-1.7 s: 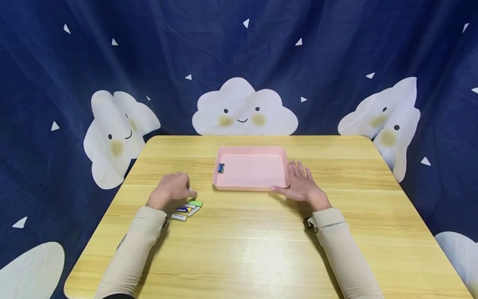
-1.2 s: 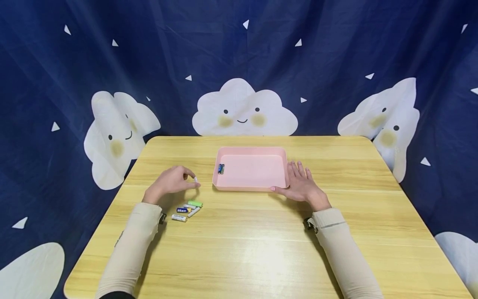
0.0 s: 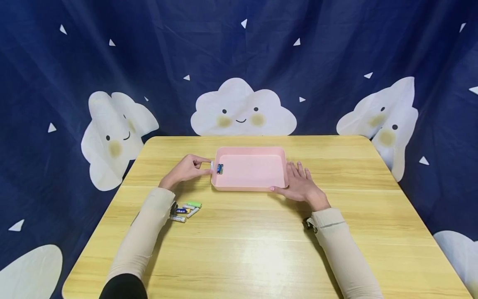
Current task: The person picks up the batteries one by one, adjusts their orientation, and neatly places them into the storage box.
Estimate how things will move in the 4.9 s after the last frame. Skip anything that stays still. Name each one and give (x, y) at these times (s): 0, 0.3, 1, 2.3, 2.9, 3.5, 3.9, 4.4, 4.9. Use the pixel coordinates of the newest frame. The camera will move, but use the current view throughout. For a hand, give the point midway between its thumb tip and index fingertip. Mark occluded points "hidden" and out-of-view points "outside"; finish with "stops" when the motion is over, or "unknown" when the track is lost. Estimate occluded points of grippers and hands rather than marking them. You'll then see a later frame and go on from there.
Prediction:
white battery: (212, 166) (216, 165) (222, 165) (223, 168) stops
left hand: (211, 168) (213, 166) (220, 167) (223, 169) (222, 169) (223, 168) (216, 162) (203, 169) (192, 188)

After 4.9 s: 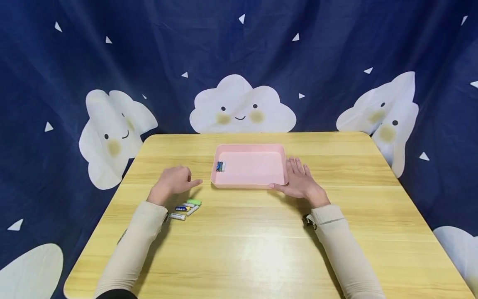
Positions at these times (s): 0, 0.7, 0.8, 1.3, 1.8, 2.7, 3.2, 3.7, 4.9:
green battery: (193, 202) (193, 202) (193, 202) hidden hidden hidden hidden hidden (205, 177)
left hand: (191, 186) (193, 201) (193, 201) (194, 203) (193, 203) (193, 200) (191, 200) (191, 199) (203, 180)

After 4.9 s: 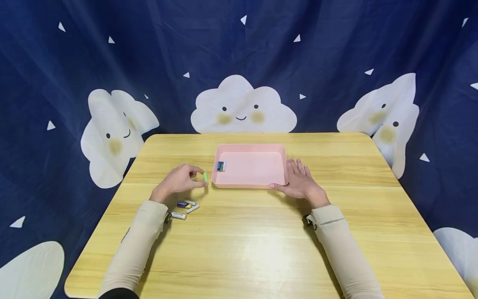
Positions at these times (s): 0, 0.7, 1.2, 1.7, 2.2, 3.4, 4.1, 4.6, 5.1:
green battery: (205, 177) (212, 166) (217, 162) (224, 162) (226, 164) stops
left hand: (204, 180) (210, 167) (216, 163) (222, 164) (224, 166) (226, 167) (226, 167) (214, 159) (199, 167)

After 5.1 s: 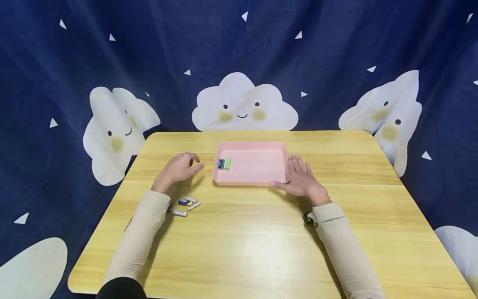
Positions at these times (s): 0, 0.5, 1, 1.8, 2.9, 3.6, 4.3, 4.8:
white battery: (191, 199) (191, 199) hidden hidden (194, 193) (194, 193) (194, 190) (199, 179)
left hand: (200, 164) (186, 190) (186, 201) (189, 202) (189, 199) (189, 197) (190, 195) (198, 183)

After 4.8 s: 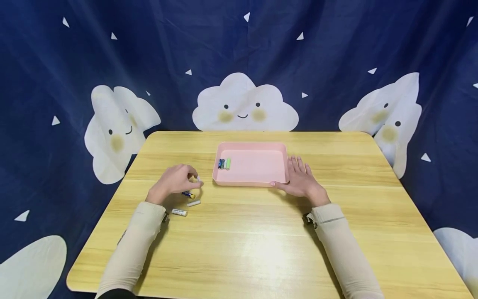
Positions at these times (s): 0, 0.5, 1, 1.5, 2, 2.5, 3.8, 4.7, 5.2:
white battery: (199, 179) (208, 166) (215, 161) (221, 157) (226, 157) (230, 160) stops
left hand: (198, 183) (207, 169) (213, 163) (221, 160) (225, 159) (229, 162) stops

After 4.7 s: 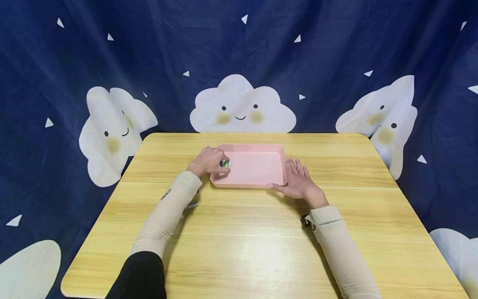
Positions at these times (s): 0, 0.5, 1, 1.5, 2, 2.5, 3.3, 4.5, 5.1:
blue and yellow battery: (186, 197) (186, 197) (186, 197) (186, 197) (186, 197) (186, 197) (184, 196) (188, 192) (193, 180)
left hand: (228, 166) (228, 166) (219, 155) (199, 160) (183, 175) (177, 195) (183, 201) (186, 195) (191, 183)

